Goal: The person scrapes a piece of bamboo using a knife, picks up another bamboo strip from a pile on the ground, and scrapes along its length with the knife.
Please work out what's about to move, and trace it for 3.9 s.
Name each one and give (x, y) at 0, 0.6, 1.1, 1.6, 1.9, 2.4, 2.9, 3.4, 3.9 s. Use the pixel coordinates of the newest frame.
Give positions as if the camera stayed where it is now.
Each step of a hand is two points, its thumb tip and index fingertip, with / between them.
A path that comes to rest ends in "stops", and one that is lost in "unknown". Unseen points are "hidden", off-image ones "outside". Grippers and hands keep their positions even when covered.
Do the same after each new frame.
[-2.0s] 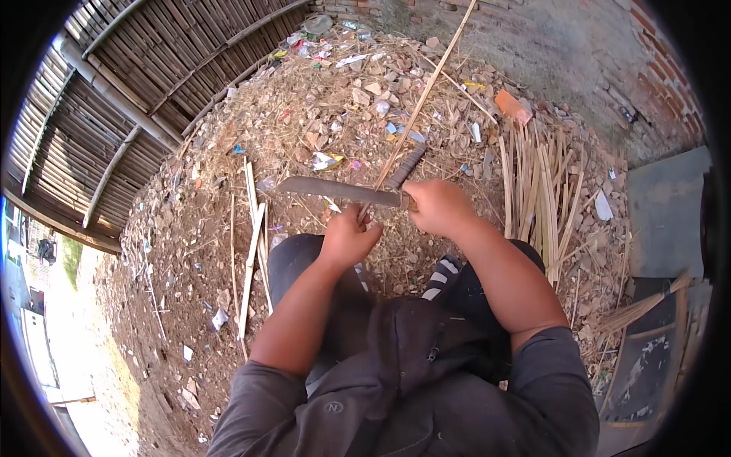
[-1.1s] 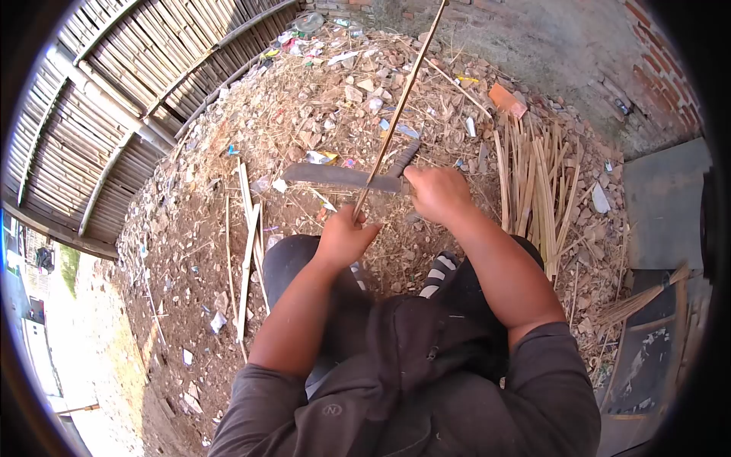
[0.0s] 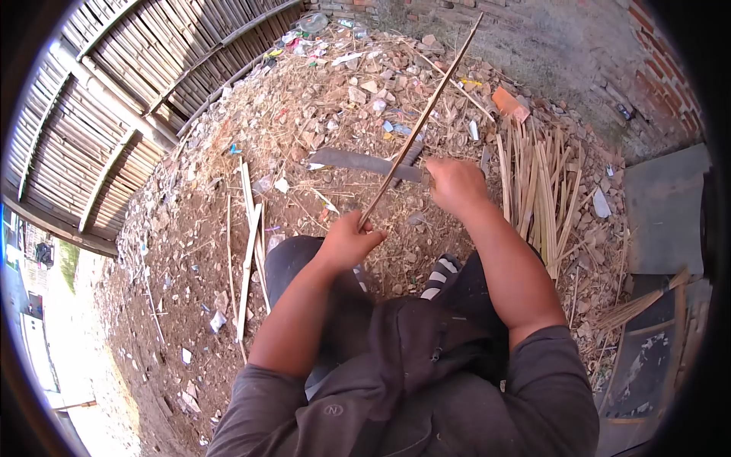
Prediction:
long machete knife: (377, 165) (380, 170) (378, 162) (383, 161) (382, 158) (374, 177) (363, 173) (361, 186) (378, 164)
long thin bamboo strip: (420, 123) (429, 125) (427, 121) (433, 124) (432, 132) (423, 158) (421, 145) (418, 153) (410, 158)
left hand: (384, 236)/(364, 234) (385, 238)/(365, 237) (382, 237)/(364, 235) (381, 236)/(362, 238) (357, 229)/(343, 243) (339, 243)/(331, 255) (331, 249)/(322, 261) (331, 248)/(325, 260) (319, 269)/(310, 285)
right hand: (440, 182)/(436, 175) (440, 193)/(437, 183) (431, 197)/(430, 187) (444, 177)/(441, 170) (444, 180)/(442, 167) (432, 205)/(426, 197) (429, 201)/(423, 192) (425, 205)/(423, 193) (442, 185)/(439, 176)

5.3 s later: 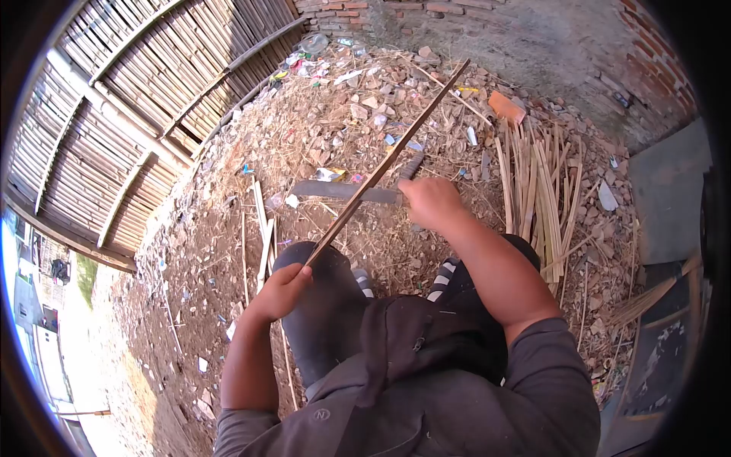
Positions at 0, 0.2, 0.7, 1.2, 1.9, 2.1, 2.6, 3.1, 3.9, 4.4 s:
long machete knife: (356, 192) (349, 208) (369, 174) (372, 197) (350, 215) (376, 177) (370, 171) (371, 157) (372, 166) (361, 184)
long thin bamboo strip: (385, 166) (384, 165) (376, 176) (381, 204) (382, 186) (382, 189) (377, 186) (372, 181) (367, 195) (369, 191)
left hand: (308, 270)/(309, 285) (313, 268)/(312, 282) (305, 286)/(302, 299) (306, 294)/(304, 304) (306, 290)/(303, 305) (304, 301)/(298, 315) (300, 302)/(293, 315) (289, 311)/(290, 322) (278, 324)/(281, 337) (285, 323)/(288, 334)
right hand: (414, 203)/(407, 195) (411, 216)/(404, 205) (426, 203)/(422, 193) (429, 222)/(418, 209) (413, 219)/(403, 209) (432, 193)/(427, 183) (416, 206)/(413, 196) (425, 186)/(425, 176) (426, 189)/(424, 180) (418, 209)/(414, 197)

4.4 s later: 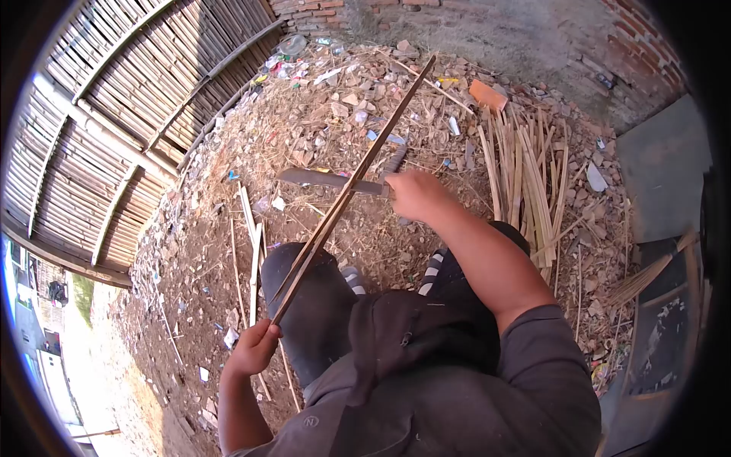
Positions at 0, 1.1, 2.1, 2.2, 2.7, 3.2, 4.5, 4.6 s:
long machete knife: (342, 182) (333, 158) (345, 181) (345, 180) (353, 187) (343, 191) (317, 251) (320, 230)
long thin bamboo strip: (349, 189) (351, 151) (358, 182) (360, 181) (365, 191) (354, 186) (336, 231) (335, 226)
left hand: (276, 326)/(280, 336) (299, 290)/(286, 269) (304, 289)/(305, 279) (306, 291)/(305, 279) (309, 296)/(307, 283) (296, 290)/(284, 280) (270, 366)/(261, 375) (265, 367)/(260, 377)
right hand: (400, 202)/(395, 191) (398, 171)/(397, 165) (408, 201)/(401, 192) (411, 201)/(401, 192) (411, 215)/(407, 203) (405, 205)/(398, 197) (377, 238)/(368, 227) (383, 220)/(380, 210)

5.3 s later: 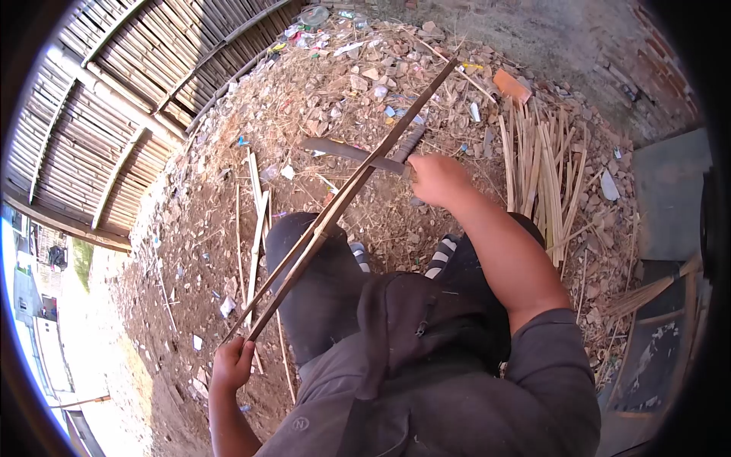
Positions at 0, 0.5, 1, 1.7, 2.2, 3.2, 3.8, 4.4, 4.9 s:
long machete knife: (363, 155) (372, 147) (361, 163) (378, 138) (385, 134) (475, 77) (488, 87) (492, 69) (342, 182)
long thin bamboo strip: (353, 190) (362, 193) (363, 186) (367, 178) (366, 178) (366, 181) (381, 178) (386, 165) (361, 156)
left hand: (251, 343)/(243, 356) (252, 336)/(247, 348) (251, 332)/(249, 346) (248, 328)/(246, 340) (250, 321)/(249, 336) (251, 329)/(245, 341) (258, 326)/(250, 337) (264, 331)/(261, 335) (268, 329)/(264, 338)
right hand: (421, 184)/(418, 172) (429, 170)/(428, 162) (422, 185)/(415, 172) (423, 178)/(421, 169) (436, 166)/(434, 158) (434, 118)/(442, 122) (456, 114)/(448, 117) (469, 113)/(482, 117) (411, 186)/(406, 170)

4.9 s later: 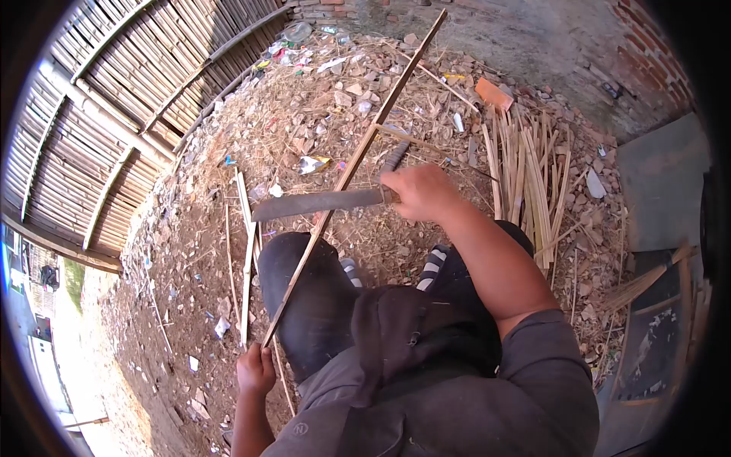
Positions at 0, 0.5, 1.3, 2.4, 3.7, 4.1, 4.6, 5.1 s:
long machete knife: (331, 201) (341, 165) (324, 205) (372, 135) (357, 151) (353, 150) (318, 224) (359, 143)
long thin bamboo strip: (348, 174) (351, 180) (350, 183) (348, 184) (340, 204) (344, 192) (353, 189) (352, 183)
left hand: (266, 348)/(262, 357) (263, 347)/(257, 357) (262, 344)/(256, 356) (256, 344)/(251, 353) (279, 330)/(272, 331) stops
right hand: (399, 201)/(392, 186) (401, 189)/(399, 176) (393, 202)/(390, 189) (415, 183)/(412, 173) (407, 189)/(405, 173) (404, 190)/(402, 175) (385, 219)/(379, 208) (398, 203)/(402, 194)

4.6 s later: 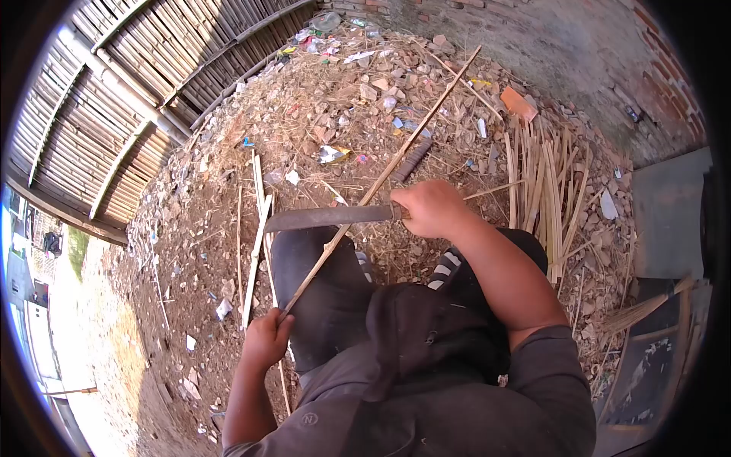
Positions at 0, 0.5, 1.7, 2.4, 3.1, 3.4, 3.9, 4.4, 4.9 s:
long machete knife: (340, 215) (389, 137) (349, 207) (334, 229) (361, 165) (368, 159) (366, 150) (376, 150) (372, 152)
long thin bamboo strip: (378, 183) (377, 176) (379, 178) (372, 172) (371, 175) (371, 180) (375, 175) (372, 176) (365, 176)
left hand: (290, 318)/(282, 324) (287, 318)/(278, 322) (281, 316)/(273, 325) (282, 315)/(273, 324) (277, 317)/(269, 325) (272, 319)/(265, 328) (275, 315)/(268, 323) (272, 317)/(265, 324) (268, 322)/(262, 332)
right hand: (409, 216)/(404, 205) (422, 201)/(427, 193) (413, 210)/(413, 196) (402, 228)/(395, 215) (413, 207)/(415, 192) (425, 185)/(425, 171) (408, 200)/(414, 188) (436, 177)/(437, 164) (425, 194)/(422, 175)

